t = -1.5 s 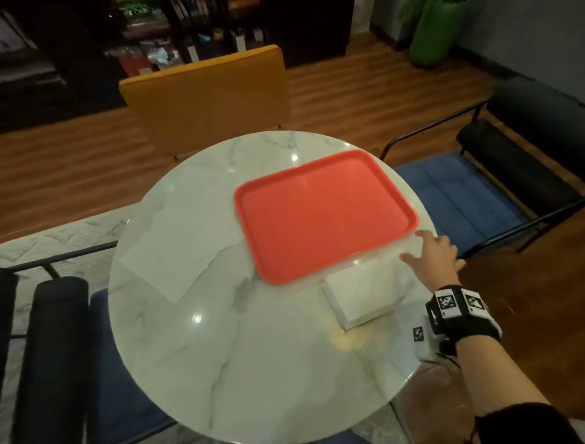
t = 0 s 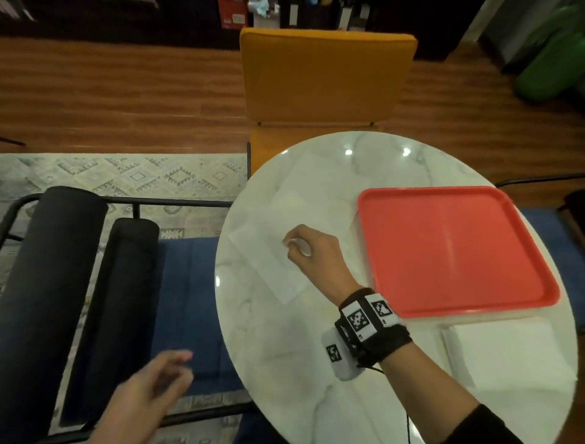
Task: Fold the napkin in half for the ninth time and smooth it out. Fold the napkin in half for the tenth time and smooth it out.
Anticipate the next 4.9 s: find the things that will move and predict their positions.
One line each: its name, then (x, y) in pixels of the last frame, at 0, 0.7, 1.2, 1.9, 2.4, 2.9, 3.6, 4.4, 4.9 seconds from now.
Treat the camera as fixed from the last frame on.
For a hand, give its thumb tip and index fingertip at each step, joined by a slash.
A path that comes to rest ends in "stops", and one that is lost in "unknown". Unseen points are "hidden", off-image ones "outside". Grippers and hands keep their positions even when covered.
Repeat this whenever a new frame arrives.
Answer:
white paper napkin: hidden (344, 301) (315, 254) (309, 301) (293, 293) (300, 293) (345, 309) (520, 400) (489, 351)

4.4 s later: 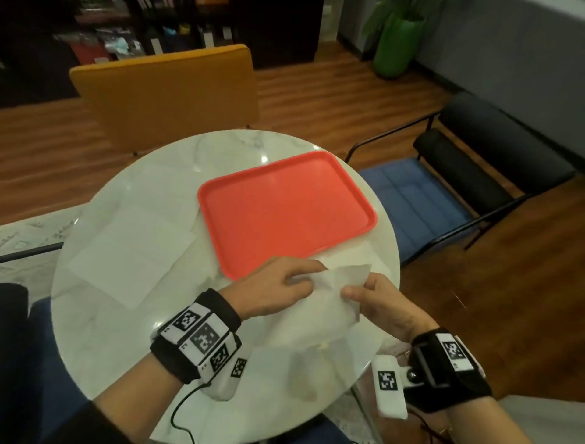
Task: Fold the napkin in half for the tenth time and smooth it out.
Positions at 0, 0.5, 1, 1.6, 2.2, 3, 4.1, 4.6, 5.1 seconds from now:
white paper napkin: (315, 307) (335, 283) (352, 275) stops
white paper napkin: (165, 192) (165, 192) (165, 192) (165, 192) (169, 235) (177, 313) (170, 302) (165, 303) (181, 311)
left hand: (309, 284)/(338, 278) (227, 311)/(233, 301) unknown
right hand: (341, 291)/(326, 278) (371, 258)/(367, 262) unknown

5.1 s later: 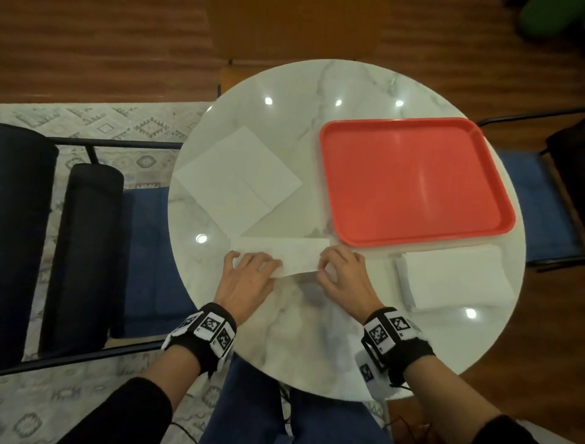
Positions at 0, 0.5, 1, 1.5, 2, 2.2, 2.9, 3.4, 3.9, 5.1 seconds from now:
white paper napkin: (285, 255) (406, 278) (453, 276) stops
white paper napkin: (238, 181) (238, 181) (238, 181) (238, 181) (230, 199) (226, 210) (258, 232) (260, 239) (267, 237) (291, 239)
left hand: (270, 285)/(277, 266) (352, 275)/(364, 259) unknown
right hand: (322, 271)/(319, 271) (469, 269)/(456, 271) unknown

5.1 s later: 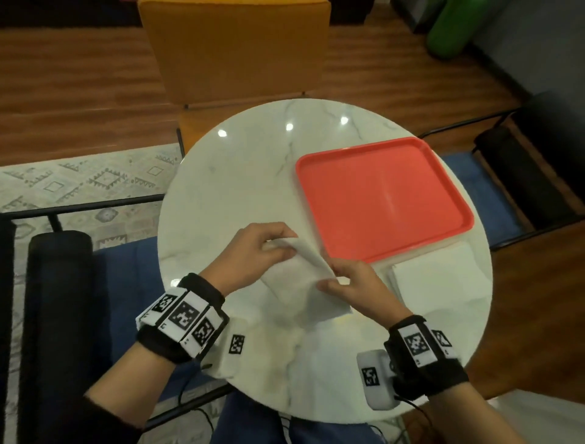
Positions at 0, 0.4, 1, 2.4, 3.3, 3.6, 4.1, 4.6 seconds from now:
white paper napkin: (302, 279) (441, 290) (439, 288) hidden hidden hidden hidden hidden
stack of folded white napkins: (439, 280) (439, 280) (442, 293) (491, 201) (444, 197) (438, 201) (412, 189) (402, 194)
stack of folded white napkins: hidden hidden hidden hidden hidden (390, 196) (362, 203) (360, 204)
left hand: (297, 250)/(300, 248) (398, 285)/(394, 283) (420, 281)/(398, 262) (497, 184)/(485, 183) (428, 176)/(426, 161) (381, 174)/(377, 158) (353, 191)/(339, 188) (352, 195)/(335, 194)
right hand: (320, 282)/(319, 281) (480, 273)/(478, 269) (452, 274)/(469, 260) (495, 201)/(474, 188) (447, 206)/(435, 206) (445, 182)/(440, 178) (415, 184)/(411, 177) (408, 188)/(409, 180)

